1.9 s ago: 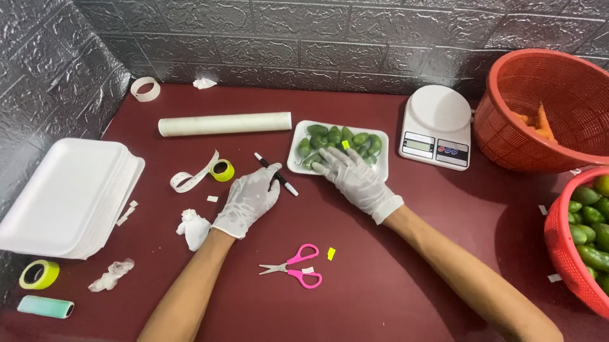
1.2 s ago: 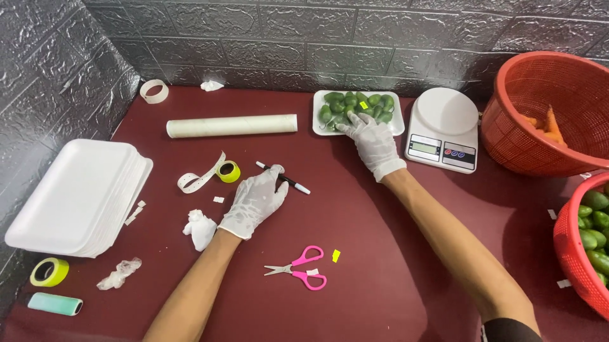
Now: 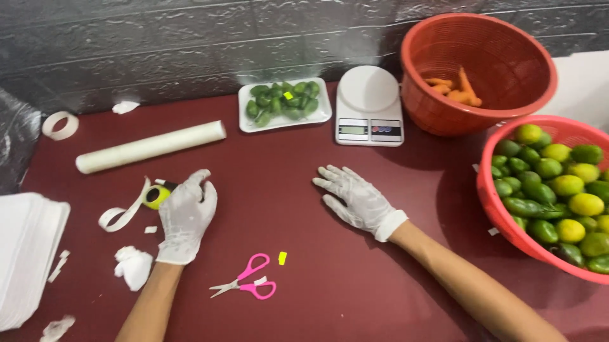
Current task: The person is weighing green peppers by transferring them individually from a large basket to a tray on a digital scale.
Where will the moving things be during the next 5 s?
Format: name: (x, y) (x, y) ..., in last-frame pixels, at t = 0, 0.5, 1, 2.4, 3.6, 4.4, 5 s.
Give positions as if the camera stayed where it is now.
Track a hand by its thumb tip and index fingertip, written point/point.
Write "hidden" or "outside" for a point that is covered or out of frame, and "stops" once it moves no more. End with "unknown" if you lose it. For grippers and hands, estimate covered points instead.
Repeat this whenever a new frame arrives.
pink scissors: (243, 282) (253, 288) (221, 250) stops
white foam tray: (11, 255) (11, 255) (11, 255) (93, 152) (281, 200) (221, 138) (221, 130)
white digital scale: (368, 106) (368, 106) (368, 106) (368, 106) (368, 106) (367, 135) (306, 199)
left hand: (205, 184)/(208, 175) (297, 271)/(300, 246) (147, 186)/(134, 167) (138, 187)/(129, 184) (234, 196)/(227, 177) (173, 178)/(179, 173) (178, 176)/(183, 172)
right hand: (325, 198)/(315, 181) (329, 194)/(347, 202) (342, 195)/(364, 218) (340, 193)/(364, 209) (349, 163)/(379, 129) (329, 168)/(375, 122) (297, 245)/(307, 191)

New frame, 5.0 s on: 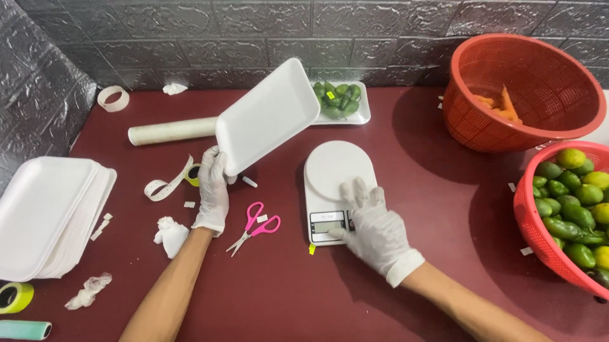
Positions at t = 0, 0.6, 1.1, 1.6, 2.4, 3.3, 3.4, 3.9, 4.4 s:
white foam tray: (267, 117) (274, 118) (300, 135) (315, 146) (342, 161) (343, 164) stops
left hand: (223, 154)/(227, 152) (228, 156)/(230, 151) (248, 162)/(246, 153) (266, 173)/(259, 160) (286, 194)/(284, 165) (285, 193)/(285, 164) (285, 194)/(285, 164) (286, 197)/(286, 168) (271, 175)/(270, 191)
right hand: (329, 235)/(345, 184) (341, 226)/(347, 179) (347, 226)/(353, 183) (370, 189)/(372, 180) (397, 151)/(392, 162) (396, 159)/(394, 165) (397, 159)/(394, 164) (398, 159)/(396, 164) (414, 151)/(425, 176)

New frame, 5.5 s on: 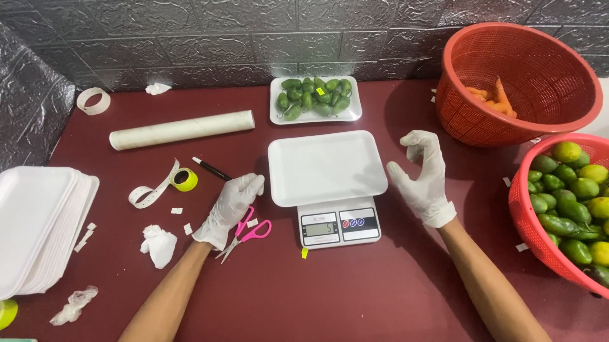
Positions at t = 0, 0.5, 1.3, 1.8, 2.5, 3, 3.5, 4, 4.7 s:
green pepper: hidden hidden hidden hidden hidden (370, 164) (300, 154) (298, 163) (298, 163)
left hand: (261, 180)/(261, 196) (269, 179)/(271, 191) (260, 178)/(267, 192) (261, 178)/(272, 190) (260, 179)/(273, 192) (259, 178)/(266, 193) (259, 179)/(268, 189) (259, 179)/(266, 193) (260, 180)/(271, 194)
right hand: (387, 163)/(405, 144) (364, 221)/(344, 170) (383, 206)/(382, 165) (574, 225)/(540, 196) (543, 202)/(537, 169) (362, 174)/(356, 151) (304, 164)/(295, 144) (321, 188)/(300, 145) (490, 161)/(488, 137)

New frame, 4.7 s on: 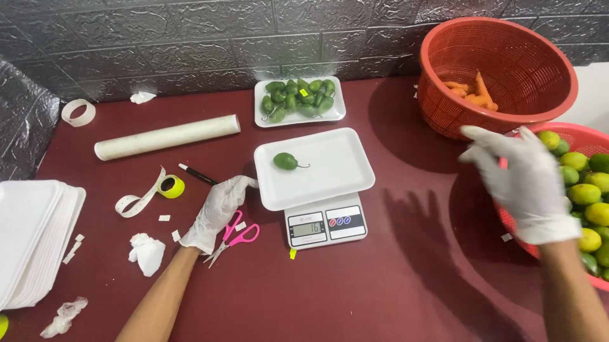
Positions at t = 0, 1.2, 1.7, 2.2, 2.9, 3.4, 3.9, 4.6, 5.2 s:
green pepper: hidden (432, 160) (317, 149) (308, 150) (301, 154) stops
left hand: (246, 180)/(258, 193) (246, 181)/(259, 192) (248, 178)/(251, 196) (249, 178)/(246, 201) (249, 180)/(253, 196) (250, 181)/(253, 199) (248, 181)/(256, 194) stops
right hand: (470, 150)/(466, 126) (427, 171)/(422, 153) (318, 162)/(310, 144) (313, 158)/(304, 145) (311, 169)/(298, 146) (408, 160)/(398, 137) (560, 199)/(538, 178) (534, 182)/(535, 159) (533, 179)/(535, 161)

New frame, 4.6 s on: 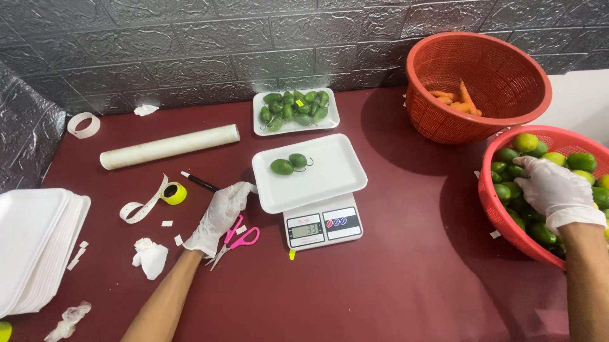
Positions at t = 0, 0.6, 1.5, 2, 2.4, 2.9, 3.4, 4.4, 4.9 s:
green pepper: hidden hidden (539, 146) (412, 146) (323, 152) (313, 158) stops
green pepper: hidden hidden hidden hidden hidden hidden hidden (504, 170) (511, 138)
right hand: (518, 182)/(518, 160) (517, 179)/(518, 162) (536, 146)/(553, 144) (411, 155)/(412, 137) (324, 148)/(319, 140) (317, 147)/(314, 141) (446, 154)/(438, 146) (497, 167)/(502, 165) (521, 138)/(523, 143)

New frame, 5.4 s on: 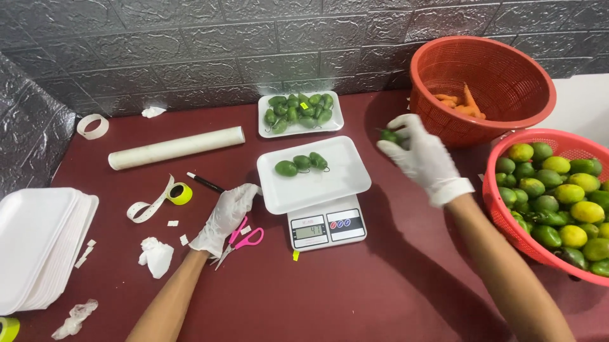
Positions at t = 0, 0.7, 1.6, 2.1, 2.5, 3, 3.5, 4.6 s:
green pepper: (394, 138) (334, 153) (334, 161) stops
green pepper: hidden hidden hidden hidden hidden (541, 199) (497, 169) (350, 170)
right hand: (382, 146)/(391, 125) (325, 157)/(332, 148) (376, 171)/(377, 162) (484, 164)/(479, 155) (537, 230)/(541, 205) (532, 200)/(537, 196) (479, 164)/(481, 159) (345, 169)/(357, 160)

